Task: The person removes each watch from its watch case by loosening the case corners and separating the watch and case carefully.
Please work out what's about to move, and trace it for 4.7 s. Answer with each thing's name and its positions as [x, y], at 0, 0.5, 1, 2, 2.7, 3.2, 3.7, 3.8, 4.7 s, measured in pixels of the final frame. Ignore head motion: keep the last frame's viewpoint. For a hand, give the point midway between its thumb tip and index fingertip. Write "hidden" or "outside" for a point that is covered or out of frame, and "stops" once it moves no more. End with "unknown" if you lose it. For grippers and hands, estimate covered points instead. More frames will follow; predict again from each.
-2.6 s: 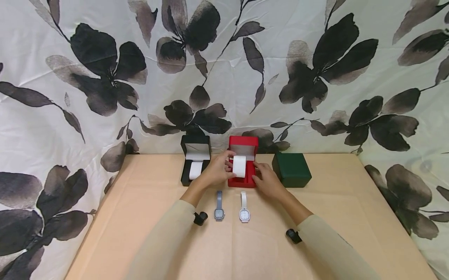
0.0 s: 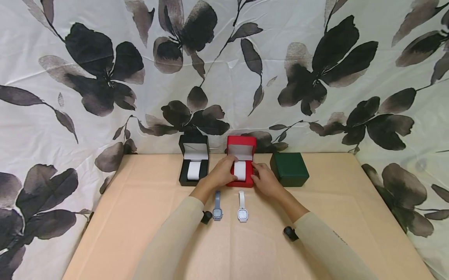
left hand: [243, 169] [243, 170] [244, 168] [248, 168] [264, 174] [274, 180] [281, 181] [281, 181] [285, 182]
right hand: [257, 169] [257, 169] [258, 168] [270, 165] [288, 165] [296, 168] [298, 168] [299, 169] [302, 171]

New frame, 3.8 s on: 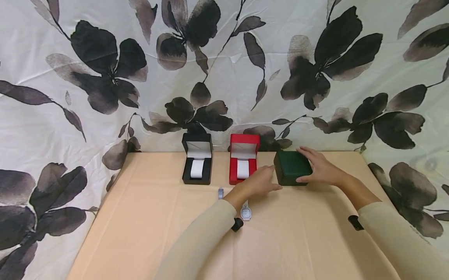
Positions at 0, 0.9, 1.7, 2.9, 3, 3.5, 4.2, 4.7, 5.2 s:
right hand: [303, 165] [306, 167] [306, 171] [305, 167] [305, 166] [304, 162] [307, 158] [308, 156] [309, 151]

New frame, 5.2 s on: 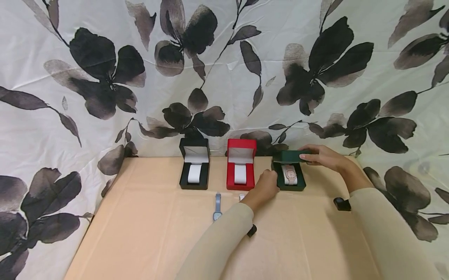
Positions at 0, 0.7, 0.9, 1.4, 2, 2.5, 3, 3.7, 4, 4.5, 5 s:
left hand: [284, 186] [284, 184] [284, 185] [283, 185] [285, 183] [286, 178] [289, 173] stops
right hand: [305, 153] [306, 144] [307, 143] [308, 141] [313, 142] [314, 151] [311, 161] [305, 168] stops

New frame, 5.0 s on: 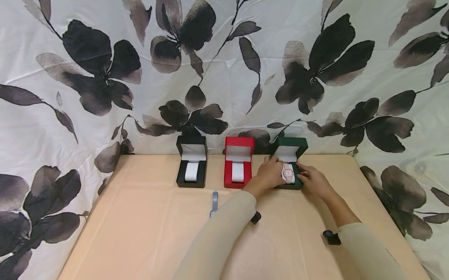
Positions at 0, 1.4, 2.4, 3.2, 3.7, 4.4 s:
white watch cushion: [286, 173] [288, 173] [287, 172] [287, 170] [289, 168] [280, 164]
left hand: [290, 174] [290, 175] [291, 174] [291, 172] [293, 170] [285, 164]

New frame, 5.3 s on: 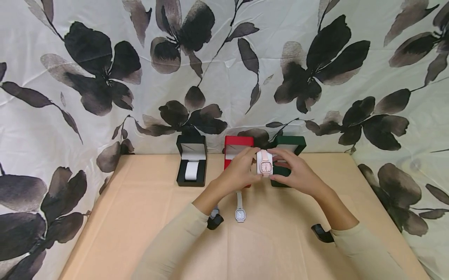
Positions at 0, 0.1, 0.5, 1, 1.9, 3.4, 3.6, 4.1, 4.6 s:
pink wristwatch: [266, 166] [264, 166] [255, 166] [245, 170] [238, 170] [239, 170] [238, 171] [238, 173] [240, 174]
white watch cushion: [263, 163] [261, 163] [253, 162] [241, 166] [235, 166] stops
left hand: [267, 163] [265, 162] [256, 162] [245, 166] [237, 166] stops
right hand: [274, 165] [272, 165] [263, 165] [253, 168] [246, 168] [240, 168] [240, 169] stops

